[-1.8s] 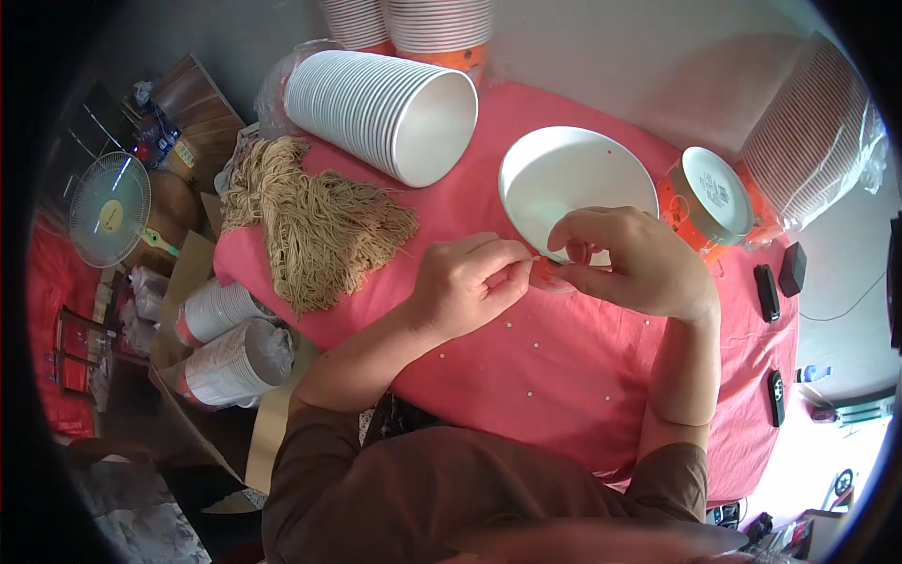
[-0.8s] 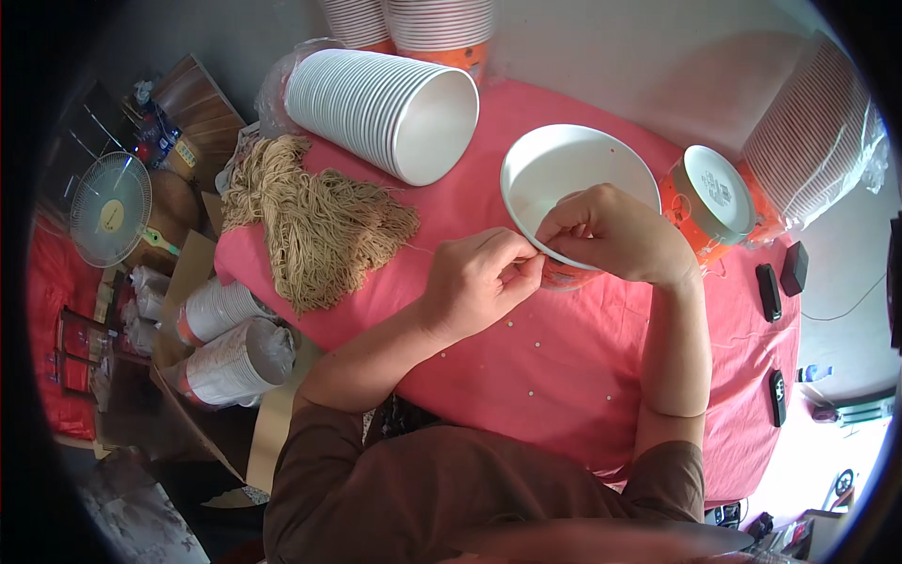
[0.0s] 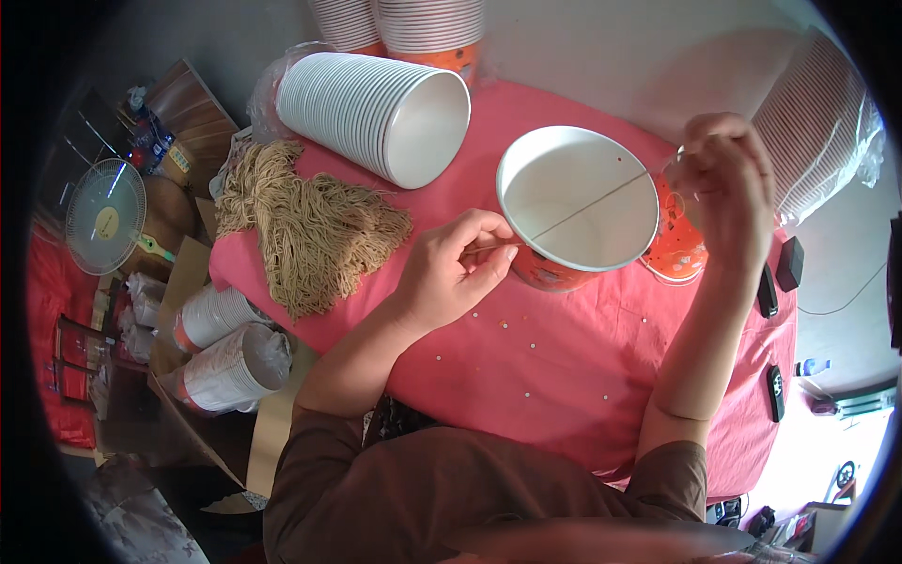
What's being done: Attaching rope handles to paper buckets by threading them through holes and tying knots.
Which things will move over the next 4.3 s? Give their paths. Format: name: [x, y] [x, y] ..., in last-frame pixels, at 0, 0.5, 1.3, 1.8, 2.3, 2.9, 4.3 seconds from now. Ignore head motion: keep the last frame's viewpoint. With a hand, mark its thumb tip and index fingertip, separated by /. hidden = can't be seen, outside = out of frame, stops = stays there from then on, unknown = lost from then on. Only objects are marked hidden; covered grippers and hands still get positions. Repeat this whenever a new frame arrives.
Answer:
piece of tan twine: [592, 204] [627, 251] [560, 267] [565, 219] [566, 216] [583, 210] [570, 240]
left hand: [511, 251]/[505, 238] [485, 250]/[508, 243] [473, 218]/[486, 218] [412, 192]/[433, 184] [489, 204]/[501, 199] [542, 240]/[550, 229] [526, 210]/[536, 207]
right hand: [718, 136]/[704, 135] [867, 243]/[858, 231] [597, 259]/[585, 244] [629, 211]/[616, 199] [610, 198]/[595, 189] [605, 175]/[592, 164] [581, 217]/[580, 207]

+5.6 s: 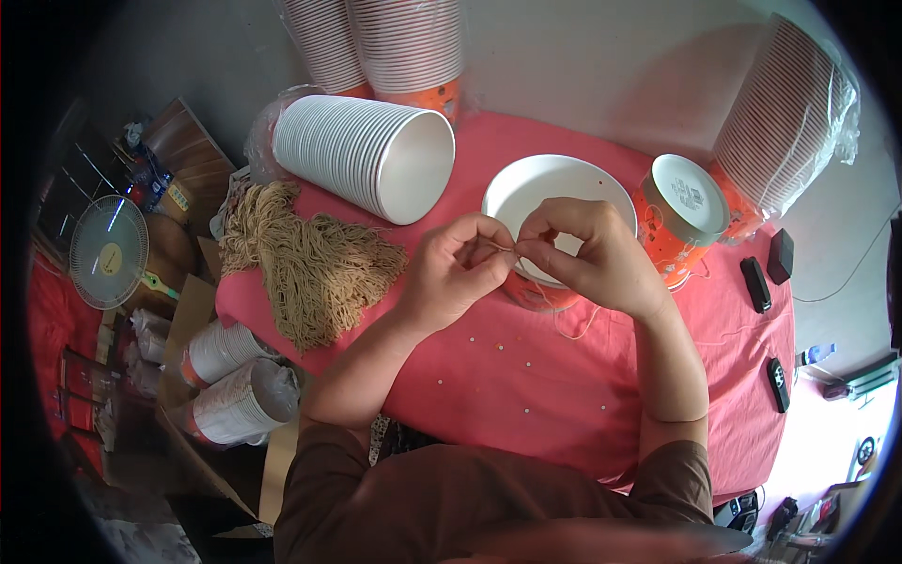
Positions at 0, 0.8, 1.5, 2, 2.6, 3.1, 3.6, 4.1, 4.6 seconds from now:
piece of tan twine: [544, 292] [535, 297] [538, 297] [529, 280] [525, 259] [534, 260] [511, 241] [515, 237] [571, 198]
left hand: [512, 258]/[511, 248] [503, 253]/[513, 244] [491, 229]/[493, 230] [488, 228]/[493, 233] [493, 228]/[499, 224] [493, 231]/[494, 231] [506, 244]/[507, 230] [499, 242]/[504, 235] [506, 250]/[502, 242]
right hand: [529, 248]/[525, 241] [524, 251]/[524, 258] [508, 261]/[510, 235] [518, 245]/[522, 233] [528, 232]/[527, 224] [541, 231]/[546, 215] [534, 239]/[533, 229] [534, 244]/[535, 233] [585, 200]/[590, 191]

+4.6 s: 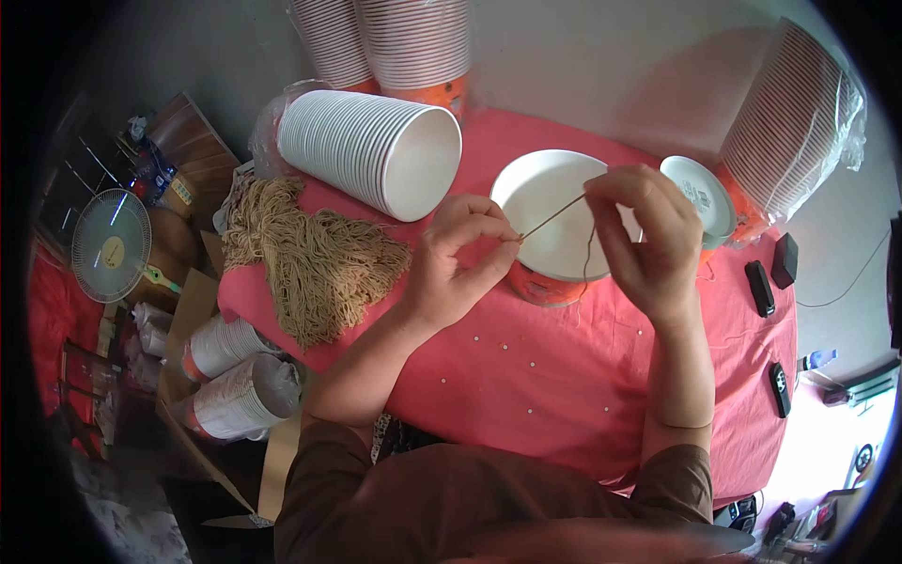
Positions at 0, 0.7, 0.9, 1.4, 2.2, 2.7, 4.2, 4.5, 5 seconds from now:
orange paper bucket with white inside: [562, 226] [562, 226] [562, 226] [562, 226] [562, 226] [529, 223] [521, 209] stops
piece of tan twine: [579, 199] [615, 181] [616, 183] [617, 190] [634, 182] [599, 196] [582, 183] [585, 185] [593, 188]
left hand: [513, 250]/[509, 242] [507, 249]/[513, 239] [518, 257]/[515, 250] [518, 261]/[519, 250] [519, 277]/[530, 259] [457, 196]/[460, 180] [513, 263]/[538, 276] [485, 237]/[501, 240] [513, 265]/[519, 264]
right hand: [594, 200]/[600, 192] [642, 171]/[649, 165] [641, 173]/[648, 166] [638, 184]/[645, 177] [657, 173]/[662, 164] [634, 203]/[626, 189] [638, 163]/[616, 117] [611, 168]/[601, 151] [521, 278]/[504, 228]

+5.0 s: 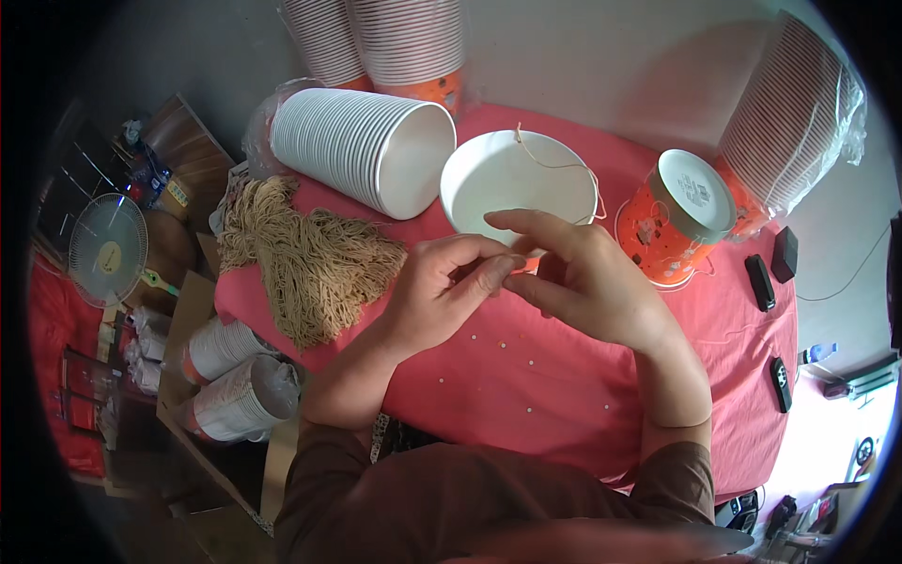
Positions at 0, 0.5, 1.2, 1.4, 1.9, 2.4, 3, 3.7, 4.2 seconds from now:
orange paper bucket with white inside: [519, 204] [519, 204] [519, 204] [519, 204] [558, 169] [567, 168] [560, 175] [547, 199] [533, 208]
piece of tan twine: [592, 183] [593, 183] [593, 182] [588, 173] [645, 184] [654, 191] [641, 183] [608, 198] [599, 191]
left hand: [511, 263]/[517, 262] [491, 246]/[507, 255] [495, 259]/[492, 244] [484, 260]/[487, 241] [493, 262]/[503, 248] [493, 268]/[504, 252] [493, 260]/[503, 246] [486, 239]/[476, 221] [464, 225]/[461, 218]
right hand: [519, 277]/[501, 226] [529, 251]/[517, 242] [532, 256]/[528, 244] [543, 239]/[541, 233] [546, 255]/[551, 248] [547, 260]/[553, 254] [543, 268]/[540, 258] [531, 252]/[522, 243] [524, 257]/[528, 242]

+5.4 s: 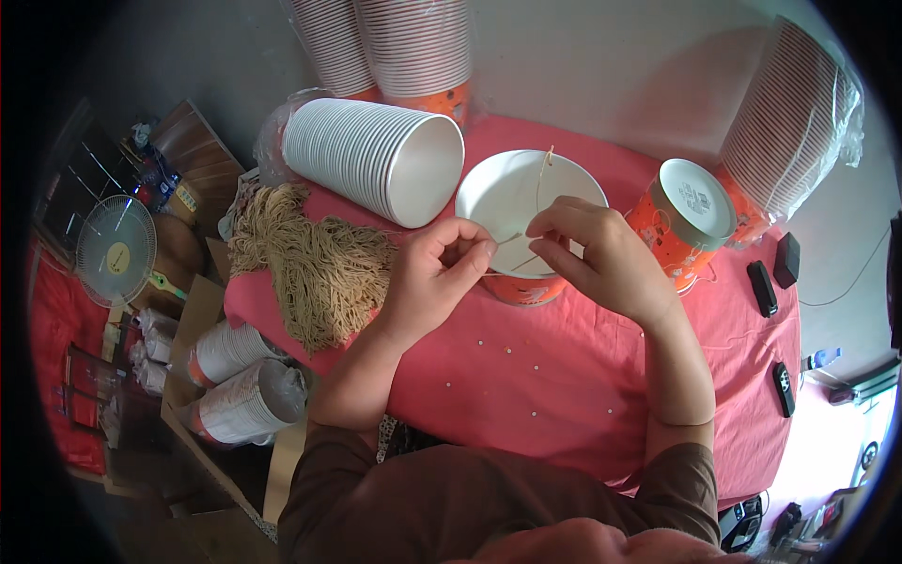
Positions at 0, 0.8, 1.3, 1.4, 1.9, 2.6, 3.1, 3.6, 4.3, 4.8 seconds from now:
left hand: [489, 246]/[490, 248] [511, 270]/[512, 265] [499, 244]/[501, 245] [499, 247]/[504, 246] [492, 254]/[498, 255] [507, 266]/[511, 257] [505, 265]/[500, 260] [509, 264]/[508, 257] [489, 251]/[490, 250] [484, 241]/[494, 248]
right hand: [541, 248]/[541, 241] [533, 253]/[533, 239] [529, 253]/[526, 232] [529, 251]/[527, 235] [545, 244]/[545, 235] [524, 261]/[527, 254] [525, 257]/[523, 257] [521, 255]/[528, 268] [508, 266]/[514, 247] [518, 256]/[515, 243]

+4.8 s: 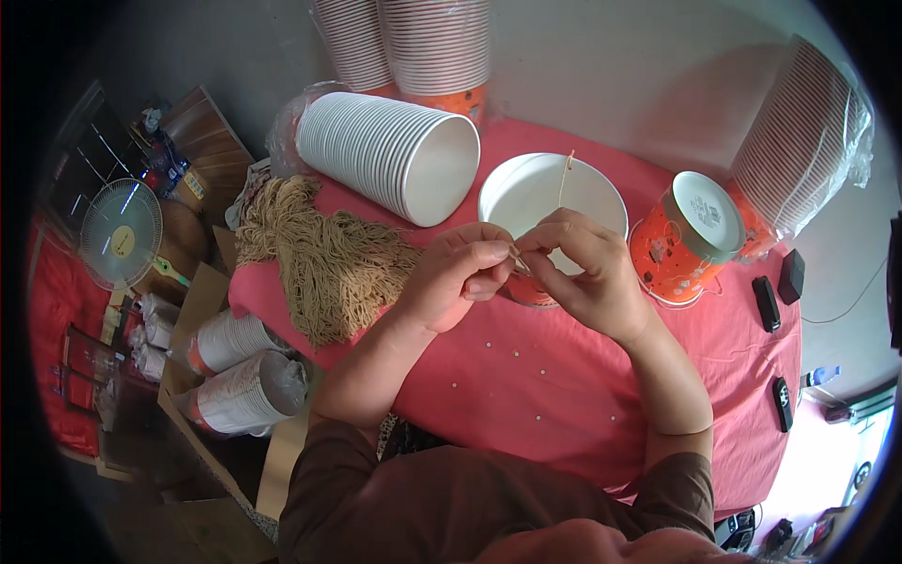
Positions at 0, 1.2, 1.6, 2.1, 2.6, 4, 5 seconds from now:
orange paper bucket with white inside: [551, 227] [551, 227] [551, 227] [551, 227] [551, 227] [535, 211] [706, 205]
piece of tan twine: [560, 197] [540, 235] [535, 248] [526, 251] [588, 210] [507, 144] [711, 259]
left hand: [499, 244]/[508, 251] [509, 251]/[506, 253] [501, 243]/[503, 235] [512, 257]/[509, 252] [517, 264]/[514, 260] [455, 185]/[477, 184] [502, 239]/[507, 233]
right hand: [532, 261]/[531, 248] [558, 238]/[562, 225] [554, 250]/[561, 235] [546, 257]/[546, 245] [632, 180]/[637, 177] [585, 229]/[576, 174] [770, 177]/[758, 174]

